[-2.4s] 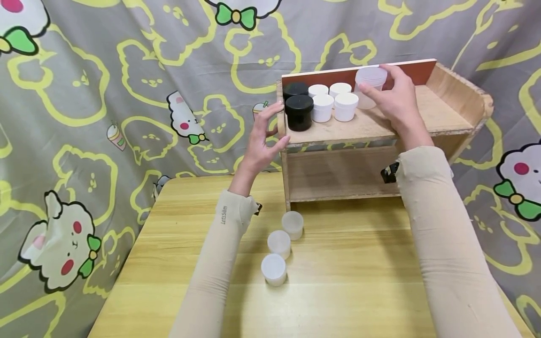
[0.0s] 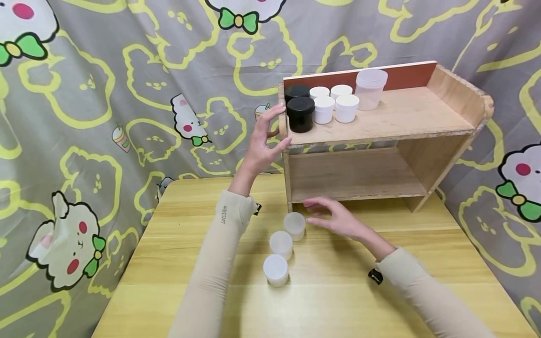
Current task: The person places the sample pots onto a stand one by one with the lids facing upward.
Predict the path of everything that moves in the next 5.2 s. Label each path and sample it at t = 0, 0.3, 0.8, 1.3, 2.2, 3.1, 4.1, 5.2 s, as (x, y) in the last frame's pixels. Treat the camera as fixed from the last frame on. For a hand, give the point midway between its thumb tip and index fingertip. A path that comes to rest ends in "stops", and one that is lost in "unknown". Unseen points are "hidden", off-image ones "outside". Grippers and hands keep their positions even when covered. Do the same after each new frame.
translucent plastic sample pot: (294, 225) (294, 225) (294, 225) (294, 224) (296, 223) (309, 195) (363, 126) (385, 97)
right hand: (306, 212) (302, 219) (297, 223) (293, 224) (294, 222) (311, 189) (370, 114) (393, 81)

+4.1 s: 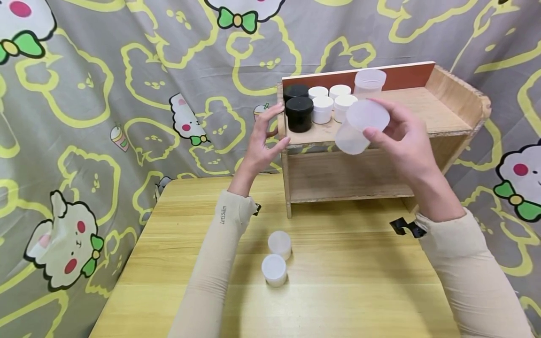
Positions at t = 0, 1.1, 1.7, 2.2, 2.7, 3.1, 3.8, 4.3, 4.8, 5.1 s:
translucent plastic sample pot: (361, 126) (384, 97) (380, 101) stops
right hand: (368, 114) (392, 81) (386, 86) (385, 86) (383, 86) (382, 86) (388, 84) (382, 98) (307, 179) (285, 224)

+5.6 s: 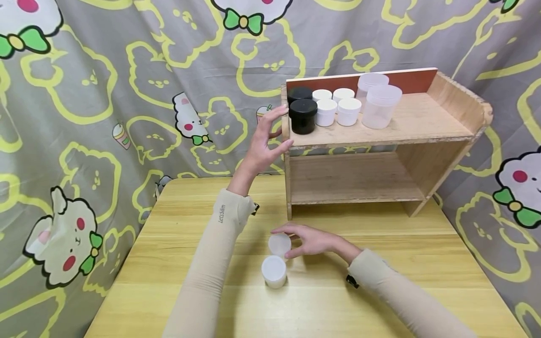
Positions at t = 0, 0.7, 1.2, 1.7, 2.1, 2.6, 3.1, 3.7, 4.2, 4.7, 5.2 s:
translucent plastic sample pot: (280, 246) (282, 242) (292, 221) (308, 201) (322, 188) (349, 167) (389, 145) (433, 117) (431, 105) (417, 91) (410, 87)
right hand: (278, 245) (279, 239) (290, 216) (307, 194) (323, 178) (356, 155) (398, 129) (448, 99) (444, 86) (427, 73) (422, 68)

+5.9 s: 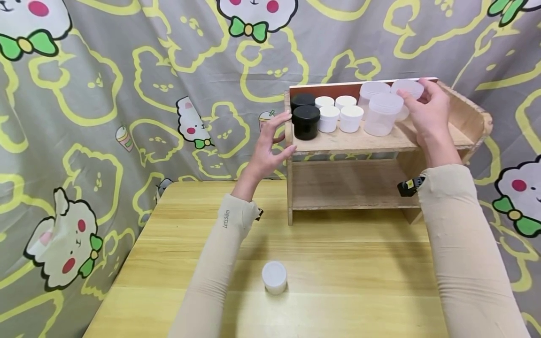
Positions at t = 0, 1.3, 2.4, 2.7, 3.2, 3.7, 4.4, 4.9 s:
right hand: (412, 82) (410, 83) (411, 84) (422, 78) (423, 75) (390, 115) (321, 189) (290, 224)

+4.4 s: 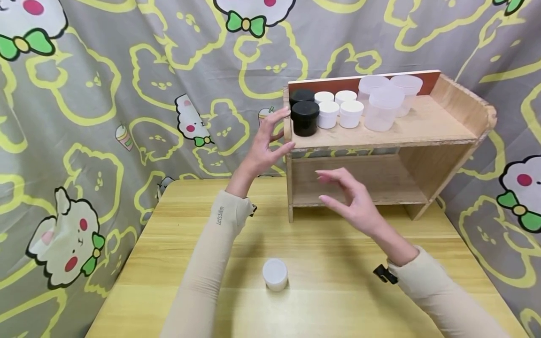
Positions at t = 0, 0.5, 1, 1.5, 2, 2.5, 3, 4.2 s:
translucent plastic sample pot: (275, 274) (275, 274) (275, 274) (275, 274) (275, 274) (277, 274) (283, 262) (313, 211)
right hand: (320, 186) (290, 221) (279, 242) (270, 263) (270, 276) (272, 276) (278, 263) (310, 207)

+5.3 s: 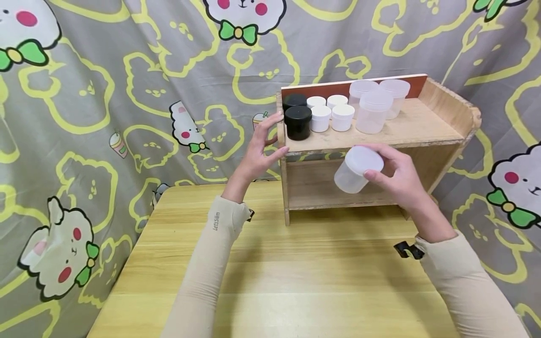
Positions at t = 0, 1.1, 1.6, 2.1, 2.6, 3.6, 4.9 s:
translucent plastic sample pot: (358, 170) (424, 108) (421, 104) (414, 107) (408, 111) stops
right hand: (361, 158) (434, 93) (433, 88) (422, 91) (416, 95) stops

